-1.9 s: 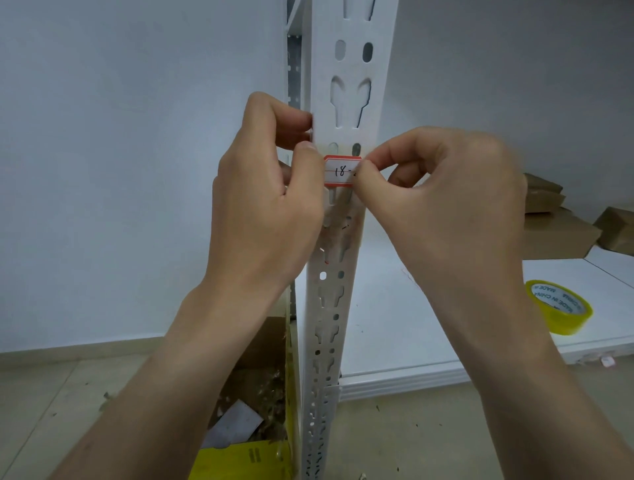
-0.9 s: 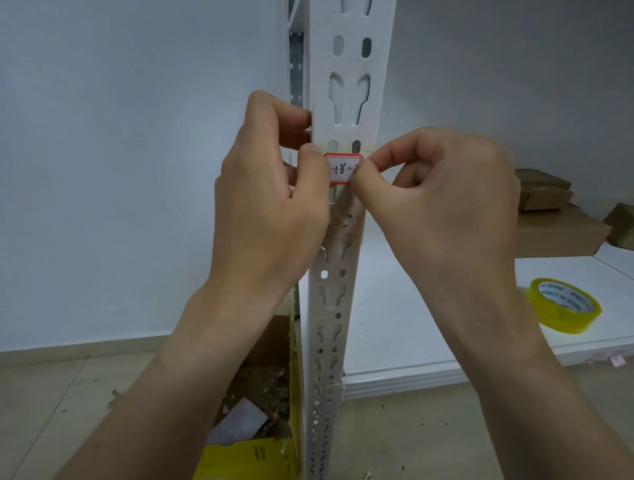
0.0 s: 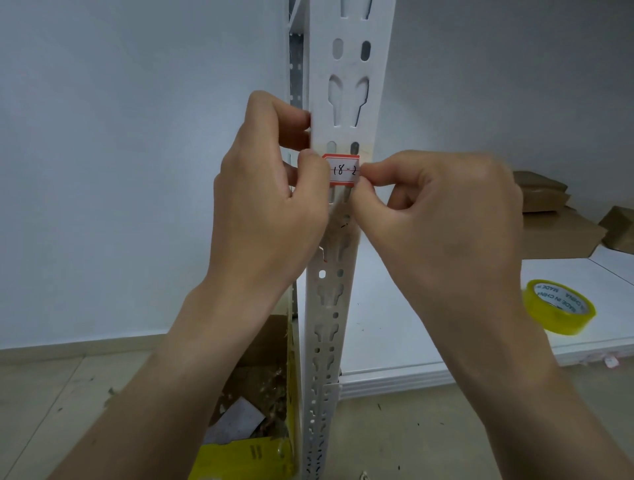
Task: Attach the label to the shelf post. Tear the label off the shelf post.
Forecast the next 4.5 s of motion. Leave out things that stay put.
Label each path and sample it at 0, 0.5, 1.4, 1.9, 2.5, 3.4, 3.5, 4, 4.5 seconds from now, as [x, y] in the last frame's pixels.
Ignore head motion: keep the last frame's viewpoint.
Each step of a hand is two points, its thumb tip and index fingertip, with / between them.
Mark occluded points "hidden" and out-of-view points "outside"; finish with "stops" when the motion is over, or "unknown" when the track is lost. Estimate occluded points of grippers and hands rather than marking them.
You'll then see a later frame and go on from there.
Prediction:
left hand: [318, 134]/[309, 119] [314, 129]/[310, 121] [308, 131]/[307, 120] [307, 132]/[306, 121] [306, 133]/[305, 122] [310, 145]/[309, 126] [310, 146]/[309, 125] [315, 157]/[307, 126] [316, 156]/[307, 127]
right hand: [348, 163]/[347, 168] [371, 176]/[362, 182] [345, 164]/[354, 180] [364, 165]/[362, 188] [373, 182]/[375, 168] [360, 173]/[360, 169] [361, 170]/[360, 170] [357, 171]/[358, 170] [362, 164]/[360, 168]

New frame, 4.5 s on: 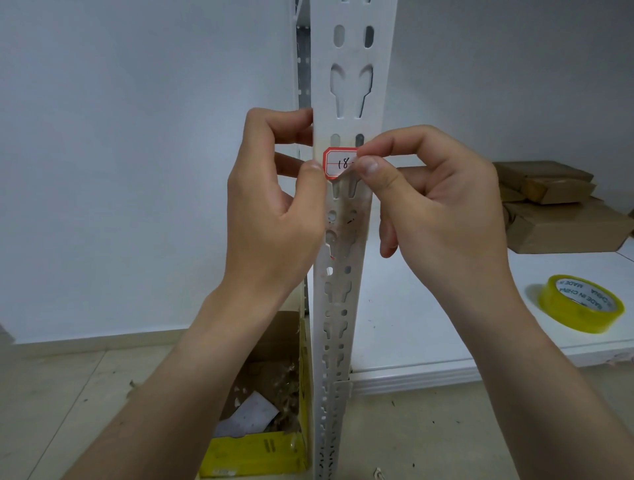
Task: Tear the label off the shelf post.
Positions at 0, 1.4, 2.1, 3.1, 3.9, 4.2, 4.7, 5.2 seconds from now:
left hand: [319, 150]/[309, 120] [330, 162]/[312, 119] [328, 169]/[312, 122] [331, 157]/[309, 125] [329, 154]/[309, 122] [317, 163]/[311, 126] [309, 162]/[310, 125] [316, 159]/[313, 121]
right hand: [367, 157]/[364, 161] [344, 168]/[345, 163] [343, 165]/[348, 168] [340, 156]/[345, 160] [344, 155]/[350, 160] [340, 171]/[341, 156] [330, 160]/[335, 167] [336, 161]/[341, 170]

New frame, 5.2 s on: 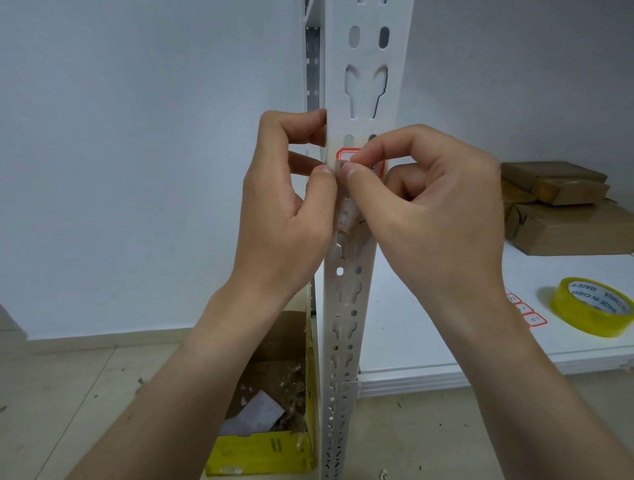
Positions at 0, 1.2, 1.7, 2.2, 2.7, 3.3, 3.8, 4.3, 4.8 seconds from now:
small white label with red border: [355, 158] [355, 156] [357, 156] [362, 154] [367, 154] [391, 153] [375, 161] [371, 163] [377, 163]
left hand: [329, 159]/[326, 122] [334, 147]/[320, 120] [336, 148]/[322, 122] [327, 150]/[326, 123] [332, 147]/[321, 118] [339, 134]/[322, 117] [338, 143]/[323, 122] [374, 169]/[326, 124] [367, 168]/[375, 150]
right hand: [349, 161]/[354, 170] [356, 157]/[361, 168] [362, 157]/[367, 169] [370, 160]/[374, 177] [376, 159]/[379, 174] [412, 153]/[419, 167] [377, 174]/[390, 175] [375, 181]/[396, 170] [394, 164]/[388, 166]

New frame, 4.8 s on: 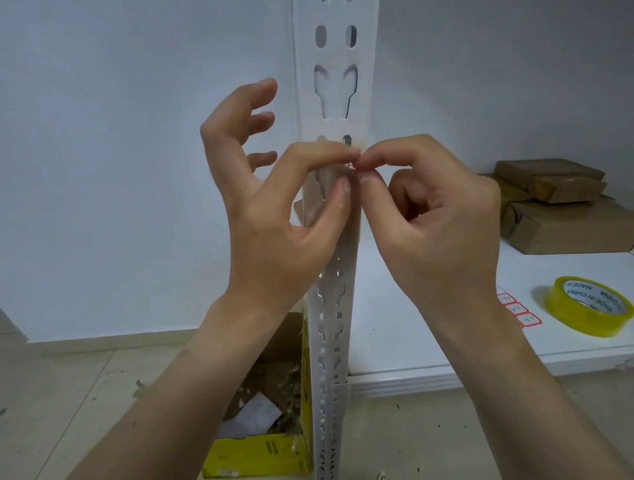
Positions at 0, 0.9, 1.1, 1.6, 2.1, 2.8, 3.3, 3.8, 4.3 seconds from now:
small white label with red border: [352, 164] [340, 160] [332, 166] [337, 162] [337, 160] [334, 158] [332, 163] [333, 159] [336, 152]
left hand: [344, 170]/[349, 152] [335, 170]/[332, 164] [340, 170]/[336, 162] [339, 154]/[334, 158] [335, 155]/[331, 159] [335, 163]/[326, 170] [338, 153]/[323, 164] [332, 150]/[318, 162] [332, 143]/[319, 155]
right hand: [369, 165]/[363, 168] [365, 157]/[363, 156] [367, 154]/[362, 152] [372, 168]/[380, 138] [363, 167]/[364, 154] [363, 168]/[362, 152] [363, 167]/[362, 155] [362, 167]/[363, 152] [359, 165]/[372, 147]

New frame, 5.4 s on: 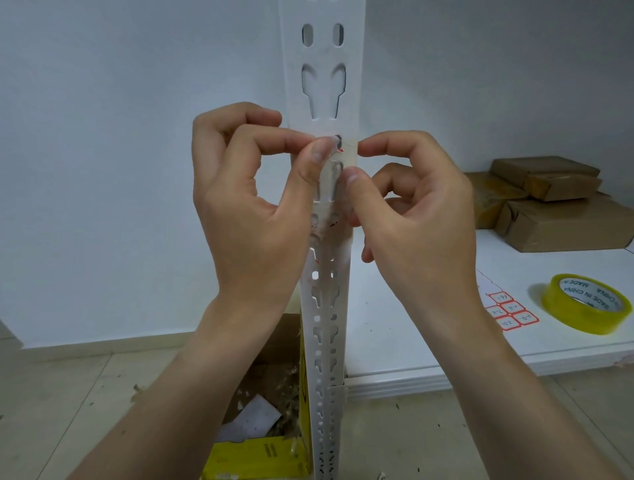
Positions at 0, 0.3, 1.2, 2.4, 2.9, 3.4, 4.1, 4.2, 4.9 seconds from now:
small white label with red border: [330, 145] [330, 145] [329, 144] [327, 146] [324, 141] [325, 146] [319, 162] [322, 163] [329, 154]
left hand: [319, 132]/[304, 138] [316, 130]/[304, 138] [313, 124]/[304, 134] [315, 140]/[308, 144] [309, 139]/[306, 143] [311, 138]/[303, 140] [332, 161]/[298, 150] [332, 167]/[297, 148] [296, 154]/[296, 148]
right hand: [351, 166]/[363, 148] [351, 167]/[363, 148] [351, 166]/[363, 150] [341, 145]/[337, 144] [334, 140]/[336, 138] [339, 144]/[338, 139] [335, 158]/[329, 140] [332, 156]/[329, 148] [325, 152]/[329, 149]

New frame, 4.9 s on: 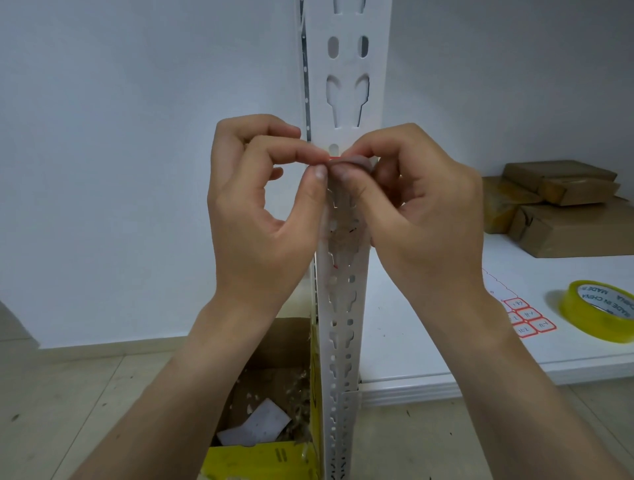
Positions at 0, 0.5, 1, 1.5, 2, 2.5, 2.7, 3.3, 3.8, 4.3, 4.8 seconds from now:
small white label with red border: [350, 161] [354, 159] [350, 152] [392, 126] [432, 139] [435, 150] [437, 149] [449, 146] [453, 146] [447, 147] [443, 151]
left hand: [317, 161]/[318, 156] [317, 150]/[321, 144] [309, 165]/[298, 117] [326, 160]/[303, 117] [362, 145]/[306, 110] [361, 144]/[305, 111] [362, 152]/[307, 113] [362, 155]/[317, 115] [337, 153]/[318, 118] [351, 157]/[314, 115] [342, 159]/[318, 118]
right hand: [346, 160]/[349, 156] [350, 155]/[353, 153] [344, 149]/[355, 147] [380, 124]/[395, 132] [420, 138]/[436, 141] [423, 147]/[437, 157] [426, 150]/[437, 157] [437, 148]/[450, 155] [439, 148]/[453, 156] [432, 148]/[449, 157] [431, 152]/[443, 162]

